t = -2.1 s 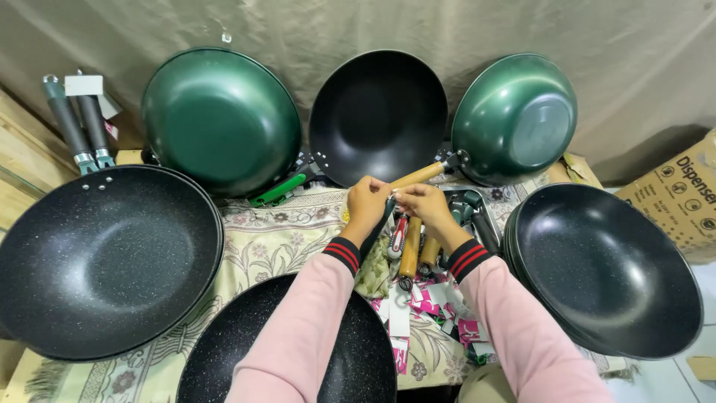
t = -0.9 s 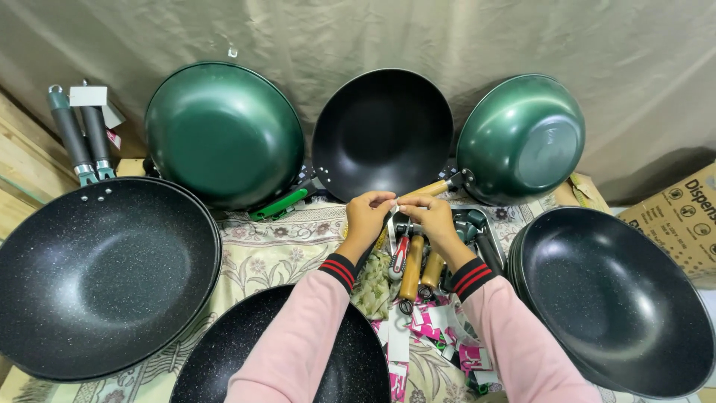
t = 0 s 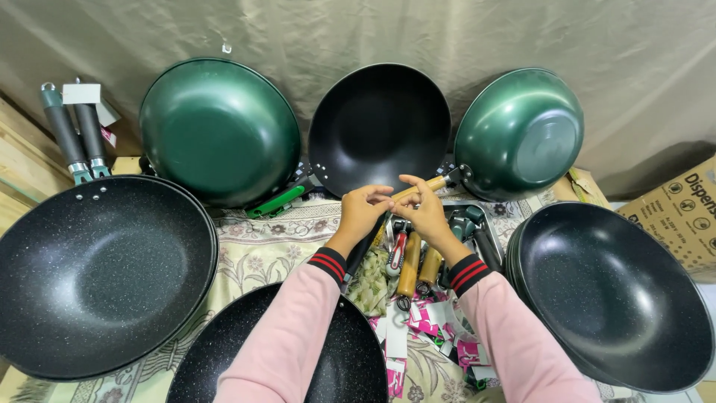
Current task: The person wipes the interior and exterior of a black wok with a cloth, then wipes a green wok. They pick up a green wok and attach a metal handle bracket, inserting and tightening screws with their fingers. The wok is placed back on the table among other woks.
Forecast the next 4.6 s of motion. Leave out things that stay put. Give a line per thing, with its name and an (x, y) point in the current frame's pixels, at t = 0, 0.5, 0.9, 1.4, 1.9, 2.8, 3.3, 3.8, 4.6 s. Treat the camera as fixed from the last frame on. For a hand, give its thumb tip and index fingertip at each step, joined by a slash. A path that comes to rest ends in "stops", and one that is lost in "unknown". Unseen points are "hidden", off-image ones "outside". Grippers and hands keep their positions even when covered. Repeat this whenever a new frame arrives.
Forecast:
right hand: (392, 211)/(399, 178) (394, 209)/(394, 192) (390, 204)/(391, 198) (394, 203)/(393, 202) stops

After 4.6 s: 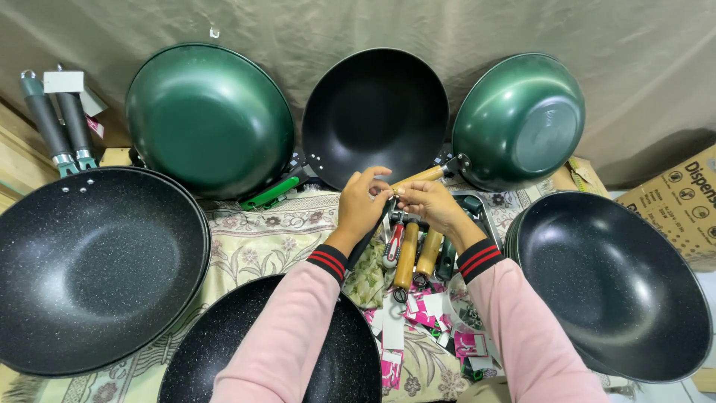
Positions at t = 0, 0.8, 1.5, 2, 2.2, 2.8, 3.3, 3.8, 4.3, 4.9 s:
black speckled wok with grey-green handle: (272, 358) (272, 358) (272, 358) (272, 358) (272, 358) (272, 384) (269, 390) (271, 385) (272, 379) (273, 373)
crumpled pale green cloth: (366, 278) (366, 278) (366, 278) (366, 278) (366, 278) (364, 278) (362, 274) (377, 247) (351, 233) (338, 241)
left hand: (390, 194)/(388, 176) (395, 193)/(395, 190) (389, 194)/(389, 198) (390, 189)/(392, 191) (377, 192)/(382, 174) (350, 272)/(337, 258) (348, 270)/(333, 256) (347, 269)/(335, 256) (348, 271)/(337, 264) (348, 273)/(339, 269)
right hand: (398, 193)/(395, 191) (398, 188)/(397, 191) (396, 191)/(396, 194) (398, 187)/(397, 190) (396, 187)/(396, 184) (371, 290)/(366, 260) (366, 295)/(365, 281) (397, 223)/(385, 213) (367, 221)/(364, 206) (327, 252)/(329, 237)

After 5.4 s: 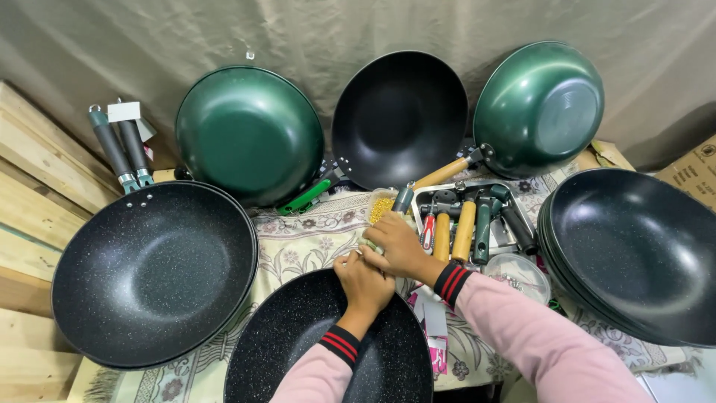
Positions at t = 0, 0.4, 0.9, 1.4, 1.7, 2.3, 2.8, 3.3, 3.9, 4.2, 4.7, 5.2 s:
black speckled wok with grey-green handle: (329, 351) (330, 355) (329, 352) (331, 354) (331, 353) (333, 350) (353, 306) (355, 302) (354, 305) (354, 305) (353, 301) (357, 306)
crumpled pale green cloth: (373, 238) (389, 210) (378, 238) (396, 200) (393, 217) (381, 241) (414, 202) (401, 212) (368, 216) (371, 262) (404, 312) (354, 254)
left hand: (386, 263)/(381, 263) (392, 263)/(380, 264) (389, 264)/(381, 269) (396, 263)/(381, 262) (393, 261)/(381, 263) (393, 263)/(383, 266) (351, 256)/(345, 213) (301, 249)/(318, 223) (360, 265)/(374, 248) (345, 264)/(338, 240) (394, 330)/(402, 304) (348, 253)/(350, 253)
right hand: (360, 248)/(369, 243) (382, 214)/(387, 208) (364, 250)/(371, 245) (390, 205)/(393, 200) (376, 232)/(378, 229) (402, 245)/(377, 239) (426, 208)/(408, 195) (422, 223)/(392, 213) (362, 229)/(369, 197) (389, 274)/(362, 250) (417, 260)/(414, 244) (435, 274)/(436, 258)

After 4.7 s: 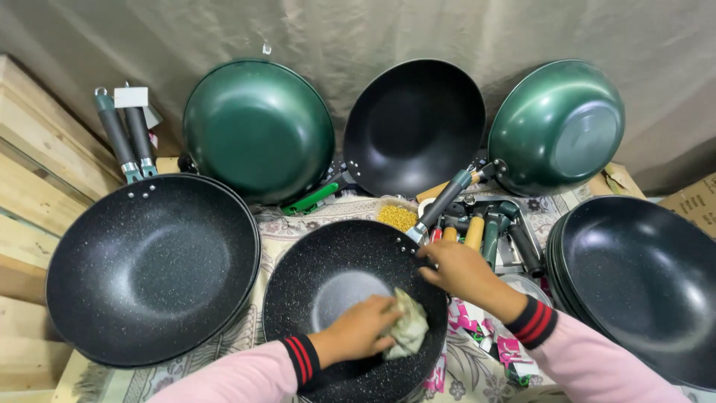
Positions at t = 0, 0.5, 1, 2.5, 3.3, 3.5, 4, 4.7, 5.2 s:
crumpled pale green cloth: (406, 325) (359, 261) (325, 340) (415, 294) (312, 286) (310, 338) (395, 341) (414, 322) (319, 331)
left hand: (393, 341)/(404, 315) (351, 258)/(353, 258) (326, 322)/(325, 321) (419, 324)/(420, 297) (306, 278)/(304, 279) (304, 330)/(309, 319) (386, 368)/(398, 328) (420, 349)/(417, 334) (339, 344)/(325, 333)
right hand: (422, 271)/(420, 255) (439, 286)/(441, 271) (437, 284)/(443, 277) (439, 287)/(443, 275) (438, 292)/(441, 272) (438, 291)/(440, 269) (433, 290)/(447, 278) stops

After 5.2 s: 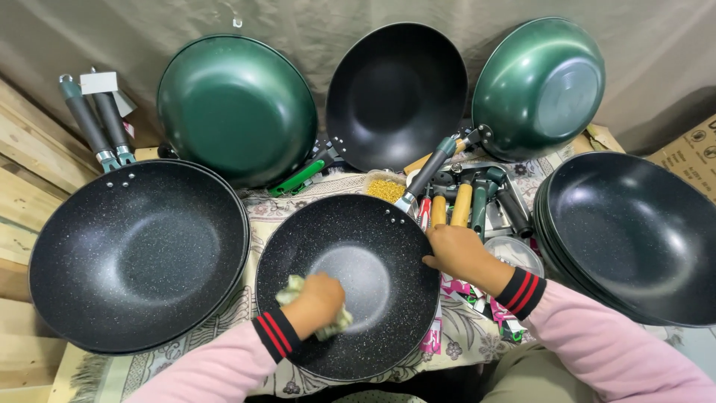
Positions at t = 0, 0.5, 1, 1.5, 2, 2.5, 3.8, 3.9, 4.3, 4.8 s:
crumpled pale green cloth: (317, 308) (249, 272) (349, 350) (361, 259) (323, 319) (409, 280) (303, 228) (297, 241) (304, 320) (378, 297)
left hand: (337, 319)/(322, 310) (286, 256)/(284, 258) (342, 342)/(346, 338) (356, 258)/(361, 253) (328, 308)/(330, 303) (402, 286)/(413, 277) (292, 226)/(294, 229) (284, 236)/(286, 240) (298, 299)/(301, 295) (374, 291)/(363, 251)
right hand: (425, 260)/(438, 247) (430, 260)/(435, 243) (430, 261)/(436, 243) (428, 260)/(434, 242) (428, 260)/(434, 243) (429, 244)/(429, 239) (430, 255)/(435, 249) (429, 256)/(435, 251) (428, 256)/(437, 251) (376, 329)/(364, 277)

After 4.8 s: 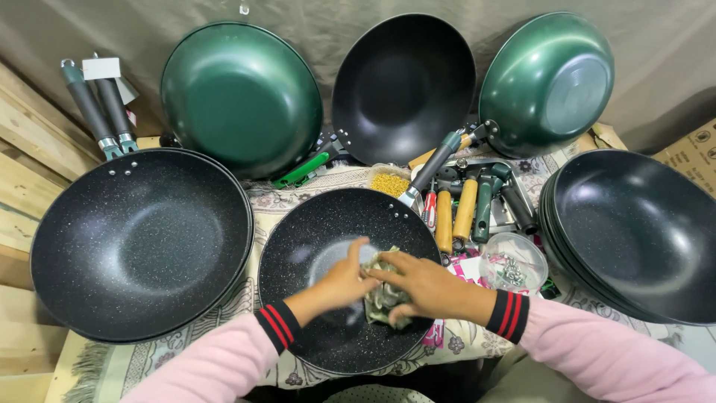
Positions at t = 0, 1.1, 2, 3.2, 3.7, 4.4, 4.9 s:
crumpled pale green cloth: (385, 293) (329, 248) (389, 302) (299, 304) (406, 282) (439, 186) (418, 209)
left hand: (381, 287)/(370, 247) (304, 208)/(312, 202) (305, 209)/(311, 197) (307, 204)/(309, 202) (313, 203)/(306, 208) (316, 202)/(310, 209) (339, 201)/(339, 207)
right hand: (384, 325)/(370, 273) (331, 278)/(320, 238) (398, 330)/(379, 288) (301, 296)/(293, 280) (411, 270)/(404, 265) (462, 167)/(465, 168) (405, 208)/(417, 197)

